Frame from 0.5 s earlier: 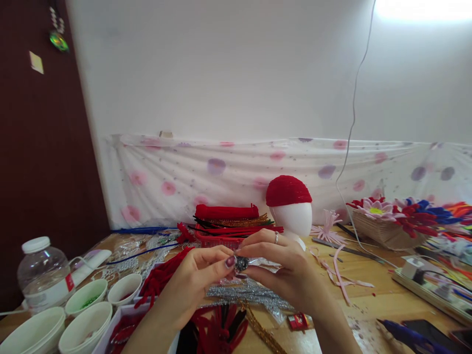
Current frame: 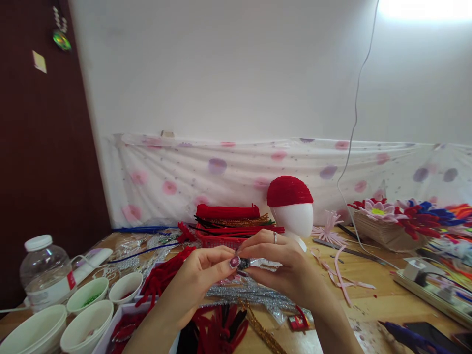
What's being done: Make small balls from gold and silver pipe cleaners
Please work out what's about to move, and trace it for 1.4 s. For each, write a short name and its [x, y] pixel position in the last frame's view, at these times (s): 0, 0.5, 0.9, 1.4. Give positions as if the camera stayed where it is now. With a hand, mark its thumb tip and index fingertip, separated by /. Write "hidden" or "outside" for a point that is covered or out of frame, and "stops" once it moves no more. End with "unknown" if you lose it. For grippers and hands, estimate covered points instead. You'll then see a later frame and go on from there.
left hand: [244, 261]/[247, 262] [251, 275]/[251, 270] [259, 278]/[253, 276] [262, 278]/[257, 275]
right hand: [242, 268]/[234, 262] [245, 270]/[236, 261] [239, 279]/[227, 269] [242, 276]/[235, 274]

